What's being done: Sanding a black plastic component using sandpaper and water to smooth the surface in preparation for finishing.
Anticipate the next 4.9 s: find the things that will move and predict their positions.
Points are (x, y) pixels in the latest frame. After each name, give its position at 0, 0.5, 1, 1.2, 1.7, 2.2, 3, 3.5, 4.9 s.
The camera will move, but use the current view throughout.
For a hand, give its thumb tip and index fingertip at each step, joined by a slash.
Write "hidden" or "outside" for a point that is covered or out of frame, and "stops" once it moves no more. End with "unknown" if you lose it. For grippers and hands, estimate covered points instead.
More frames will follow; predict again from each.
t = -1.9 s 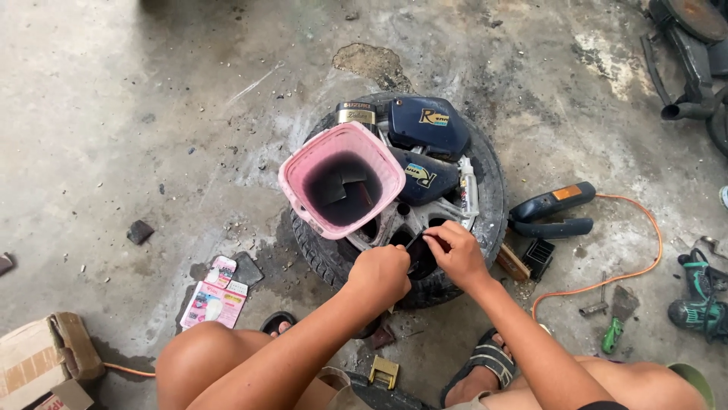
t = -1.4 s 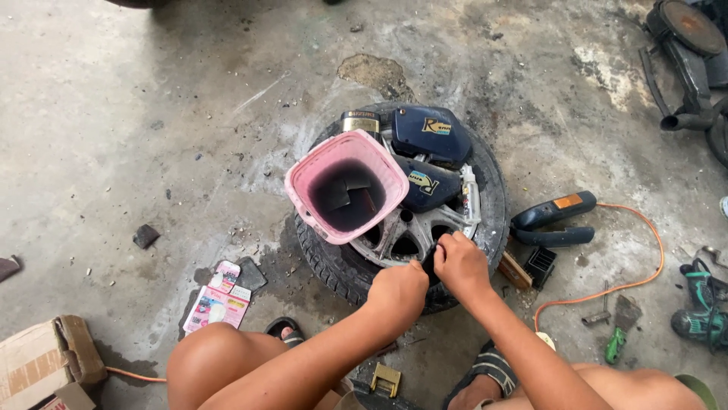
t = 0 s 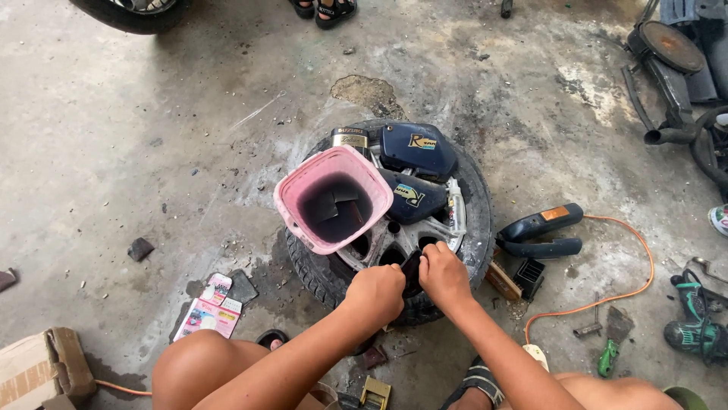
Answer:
left hand: (389, 285)/(389, 270) (386, 286)/(381, 278) (396, 293)/(394, 286) (399, 290)/(397, 277) (396, 290)/(393, 288) (394, 293)/(391, 289) (401, 296)/(400, 276) (398, 293)/(395, 271) (406, 302)/(403, 271)
right hand: (423, 260)/(427, 259) (412, 253)/(411, 252) (423, 256)/(423, 252) (428, 258)/(429, 255) (426, 259)/(427, 258) (422, 256)/(420, 253) (430, 260)/(431, 258) (424, 258)/(423, 252) (433, 259)/(435, 255)

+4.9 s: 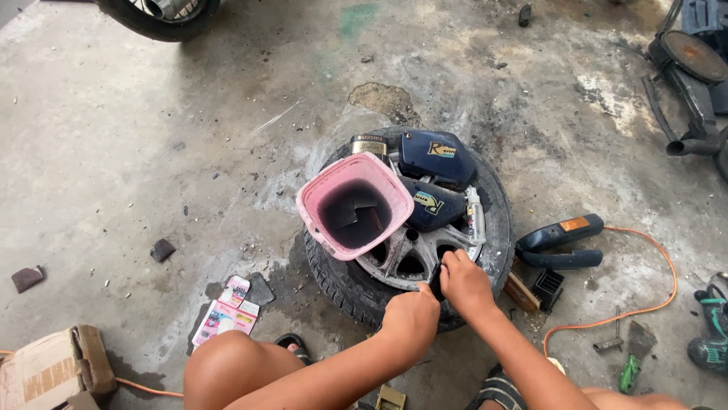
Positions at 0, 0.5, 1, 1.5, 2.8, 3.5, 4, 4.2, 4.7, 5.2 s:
black plastic component: (436, 285) (416, 279) (410, 273) (411, 272) (420, 268) (416, 265) (413, 265) (411, 263) (411, 263) (405, 260)
folded maroon sandpaper: hidden (466, 266) (445, 286) (463, 269) (449, 260) (450, 268) stops
left hand: (419, 311)/(415, 279) (400, 297)/(392, 277) (398, 289)/(390, 267) (396, 290)/(388, 266) (401, 266)/(397, 259) (399, 271)/(386, 265) (397, 269)/(384, 268) (393, 264)/(382, 263) (390, 268)/(385, 264) (386, 261)/(375, 253)
right hand: (446, 269)/(448, 265) (458, 268)/(456, 266) (442, 291)/(435, 264) (455, 255)/(460, 246) (436, 261)/(437, 255) (438, 268)/(439, 262) (438, 269)/(440, 266) (438, 268)/(440, 264) (439, 269)/(441, 265) (443, 264)/(445, 260)

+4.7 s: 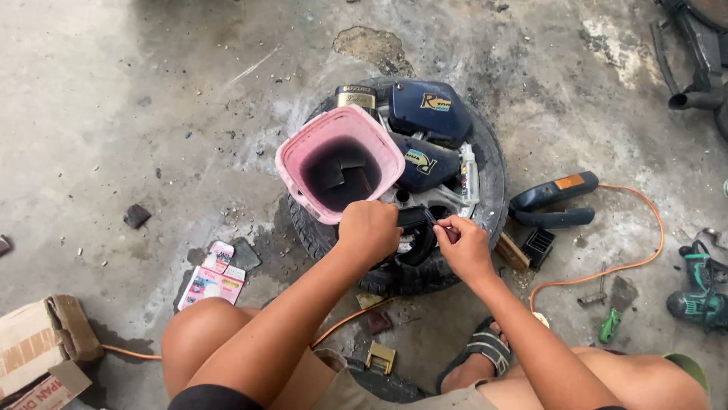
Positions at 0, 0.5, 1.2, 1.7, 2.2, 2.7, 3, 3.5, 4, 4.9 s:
black plastic component: (409, 225) (402, 222) (404, 220) (407, 221) (406, 220) (407, 218) (407, 217) (409, 218) (408, 229) (369, 228)
folded maroon sandpaper: (449, 231) (450, 226) (445, 214) (454, 224) (440, 213) (440, 215) (436, 208) (435, 212) (463, 246) (409, 236)
left hand: (387, 231)/(381, 227) (383, 223)/(370, 215) (390, 219)/(375, 210) (394, 222)/(380, 212) (392, 223)/(379, 213) (393, 221)/(378, 211) (392, 220)/(377, 210) (393, 222)/(380, 211) (390, 241)/(385, 216) (349, 238)/(349, 214)
right hand: (437, 230)/(439, 226) (441, 225)/(442, 220) (432, 219)/(434, 213) (445, 230)/(444, 225) (431, 215)/(433, 214) (432, 215)/(434, 214) (429, 210)/(430, 209) (429, 213)/(430, 213) (455, 253)/(457, 237) (402, 236)/(401, 232)

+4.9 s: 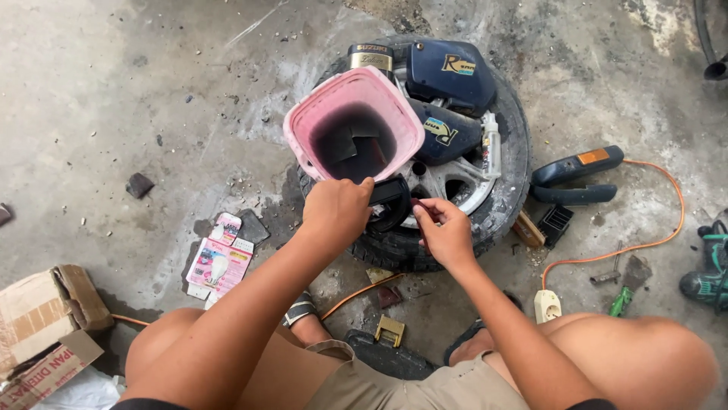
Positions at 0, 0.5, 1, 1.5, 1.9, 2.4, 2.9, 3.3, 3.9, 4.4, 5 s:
folded maroon sandpaper: (425, 210) (421, 206) (421, 210) (421, 212) (422, 211) (422, 232) (424, 231) (424, 220) (427, 209) stops
right hand: (418, 209)/(417, 205) (414, 201)/(417, 202) (414, 207)/(419, 210) (414, 209)/(419, 213) (419, 206)/(422, 209) (421, 213)/(426, 219) (425, 212)/(426, 220) (422, 213)/(428, 218) (420, 207)/(426, 214) (419, 205)/(428, 212) (419, 206)/(424, 217)

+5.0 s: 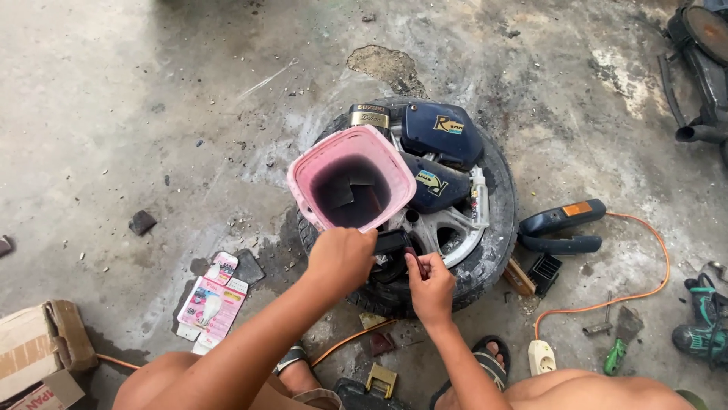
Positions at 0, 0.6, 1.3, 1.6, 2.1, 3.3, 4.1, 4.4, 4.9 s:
folded maroon sandpaper: (415, 260) (418, 258) (419, 257) (419, 257) (422, 258) (406, 294) (403, 318) (418, 239) (414, 240)
left hand: (367, 259)/(365, 239) (369, 263)/(368, 243) (365, 261)/(365, 239) (370, 261)/(370, 245) (373, 261)/(373, 242) (357, 266)/(362, 239) (354, 266)/(359, 239) (359, 268)/(359, 237) (356, 272)/(358, 238)
right hand: (409, 256)/(414, 267) (410, 253)/(416, 262) (410, 253)/(417, 260) (411, 252)/(417, 260) (413, 254)/(418, 263) (402, 300)/(408, 245) (406, 323)/(405, 265) (422, 252)/(415, 239) (371, 209)/(365, 205)

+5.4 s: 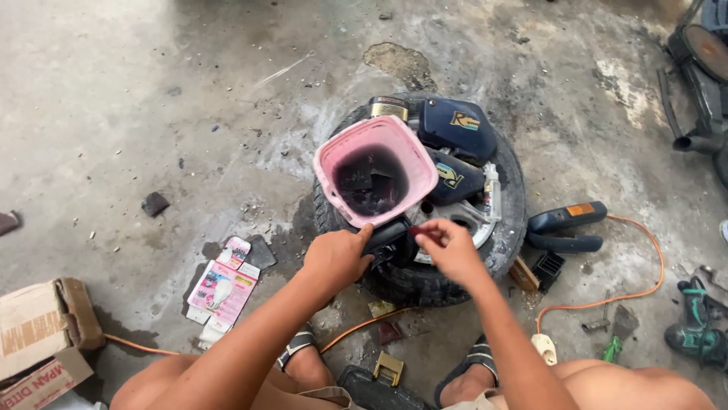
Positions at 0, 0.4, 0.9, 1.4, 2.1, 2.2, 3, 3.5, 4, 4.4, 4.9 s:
folded maroon sandpaper: (424, 232) (422, 238) (422, 244) (418, 234) (416, 235) (420, 237) (427, 248) (427, 247) (429, 254) (441, 253) (429, 247)
left hand: (366, 258)/(366, 227) (375, 252)/(370, 226) (381, 256)/(380, 230) (383, 254)/(383, 228) (383, 253)/(377, 228) (385, 252)/(380, 228) (385, 251)/(379, 227) (382, 244)/(378, 219) (381, 246)/(377, 220) (380, 242)/(375, 218) (380, 248)/(373, 224)
right hand: (420, 240)/(421, 228) (416, 238)/(419, 238) (417, 245)/(419, 241) (420, 248)/(419, 230) (417, 248)/(414, 225) (421, 250)/(416, 227) (422, 251)/(416, 233) (422, 250)/(417, 232) (425, 256)/(420, 238) (444, 257)/(439, 256) (427, 248)/(426, 227)

